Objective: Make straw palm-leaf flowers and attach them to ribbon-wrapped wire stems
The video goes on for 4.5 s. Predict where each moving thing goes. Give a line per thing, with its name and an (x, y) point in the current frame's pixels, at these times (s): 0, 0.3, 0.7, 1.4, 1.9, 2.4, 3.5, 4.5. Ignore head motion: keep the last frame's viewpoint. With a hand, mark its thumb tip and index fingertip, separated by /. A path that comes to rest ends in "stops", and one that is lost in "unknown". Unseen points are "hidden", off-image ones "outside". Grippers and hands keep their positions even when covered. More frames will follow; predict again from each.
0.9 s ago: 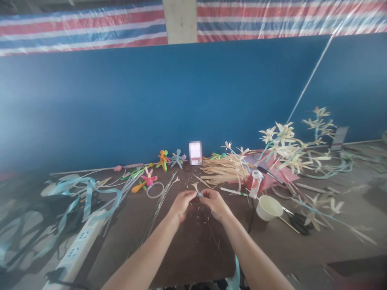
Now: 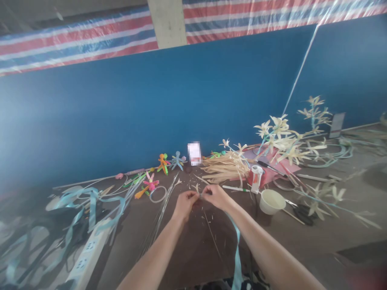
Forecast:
light blue ribbon strip: (238, 246) (238, 249) (237, 252) (235, 258) (238, 265) (239, 269) (239, 262) (239, 244)
right hand: (203, 195)/(204, 197) (203, 197)/(203, 198) (204, 198)/(204, 198) (204, 198)/(203, 197) (203, 199)/(202, 198) (202, 197)/(201, 198) (204, 196)/(202, 199) (213, 199)/(211, 202)

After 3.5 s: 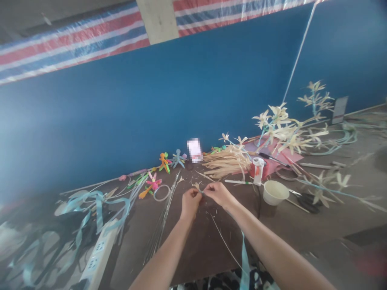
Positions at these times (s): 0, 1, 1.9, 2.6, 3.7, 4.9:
straw flower on wire stem: (198, 189) (201, 191) (204, 183) (202, 187) (196, 188) (197, 188)
light blue ribbon strip: (244, 254) (243, 236) (241, 213) (238, 218) (234, 220) (235, 221)
white hot glue gun: (258, 169) (258, 169) (258, 165) (255, 162) (225, 182) (225, 183)
left hand: (201, 194)/(202, 194) (203, 196)/(205, 196) (207, 187)/(207, 188) (205, 189)/(205, 190) (200, 192)/(201, 193) (202, 191)/(202, 193)
right hand: (206, 192)/(205, 195) (215, 194)/(214, 197) (255, 171)/(265, 174) (252, 173)/(259, 177) (231, 192)/(231, 185) (234, 194)/(232, 185)

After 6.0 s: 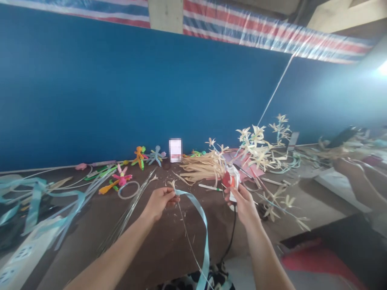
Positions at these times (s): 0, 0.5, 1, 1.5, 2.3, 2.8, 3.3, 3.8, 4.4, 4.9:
light blue ribbon strip: (205, 222) (205, 221) (205, 221) (209, 222) (210, 225) (210, 242) (207, 267) (207, 217) (194, 222) (192, 227)
white hot glue gun: (233, 181) (234, 175) (232, 173) (231, 174) (228, 176) stops
right hand: (231, 188)/(229, 187) (233, 179)/(230, 177) (231, 178)/(232, 180) (228, 177)/(232, 185) (227, 186)/(231, 185) (184, 194)/(182, 196) (181, 200)/(180, 196) (183, 201)/(180, 199) (182, 197)/(181, 200) (180, 198)/(179, 200)

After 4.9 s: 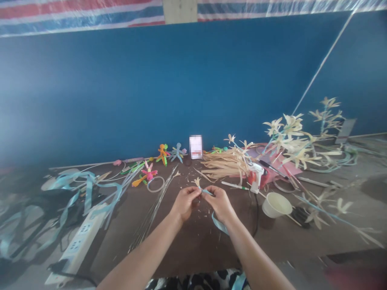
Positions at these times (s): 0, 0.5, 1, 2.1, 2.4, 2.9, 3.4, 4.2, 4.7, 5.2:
straw flower on wire stem: (198, 185) (198, 188) (200, 187) (200, 185) (199, 186) (184, 176) (162, 157) (163, 160) (165, 172) (171, 179)
light blue ribbon strip: (219, 224) (242, 258) (242, 276) (240, 280) (239, 282) (233, 229) (216, 188) (191, 190) (196, 199) (210, 219)
left hand: (201, 190)/(201, 193) (201, 191)/(201, 194) (201, 190)/(201, 192) (203, 195)/(204, 194) (201, 195)/(202, 193) (185, 184)/(186, 182) (165, 163)/(166, 162) (168, 165)/(167, 164) (169, 176)/(167, 176) (175, 184)/(173, 183)
right hand: (204, 193)/(203, 196) (206, 193)/(204, 194) (206, 194)/(205, 194) (207, 196)/(204, 193) (206, 196)/(203, 195) (221, 197)/(222, 200) (236, 198)/(236, 192) (198, 206)/(198, 211) (206, 211)/(201, 215) (230, 210)/(231, 204)

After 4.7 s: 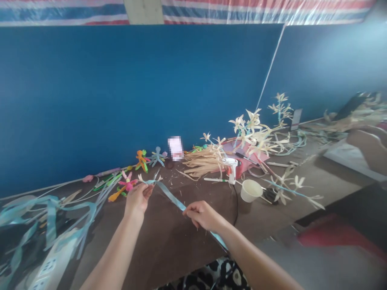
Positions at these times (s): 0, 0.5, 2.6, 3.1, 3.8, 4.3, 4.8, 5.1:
straw flower on wire stem: (144, 181) (151, 187) (147, 198) (150, 199) (155, 200) (149, 198) stops
light blue ribbon strip: (178, 203) (195, 219) (189, 219) (191, 219) (180, 227) (175, 228) stops
white hot glue gun: (232, 168) (232, 168) (243, 137) (244, 107) (250, 53) (183, 159) (257, 189) (243, 189)
branch of finished straw flowers: (255, 134) (255, 134) (240, 127) (261, 131) stops
left hand: (148, 185)/(146, 185) (156, 192)/(154, 191) (152, 205)/(151, 203) (154, 205)/(153, 204) (159, 205)/(158, 204) (153, 204)/(152, 202) stops
right hand: (188, 212)/(184, 217) (211, 206)/(212, 200) (244, 137)/(244, 139) (248, 116)/(250, 110) (243, 71)/(249, 73) (189, 167)/(190, 164) (254, 197)/(255, 187) (244, 197)/(243, 192)

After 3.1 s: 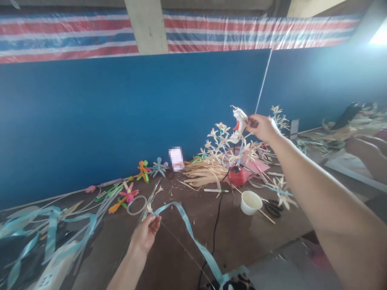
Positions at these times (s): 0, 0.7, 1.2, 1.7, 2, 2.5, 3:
light blue ribbon strip: (191, 232) (180, 240) (175, 242) (175, 242) (175, 241) (175, 240) (173, 238)
white hot glue gun: (240, 120) (241, 76) (182, 171) (255, 200) (242, 200) (235, 191) (232, 183)
right hand: (244, 128)/(246, 122) (235, 91)/(241, 92) (188, 178)/(189, 175) (253, 208)/(253, 198) (243, 209)/(242, 203) (238, 199)/(238, 195) (234, 192)/(235, 194)

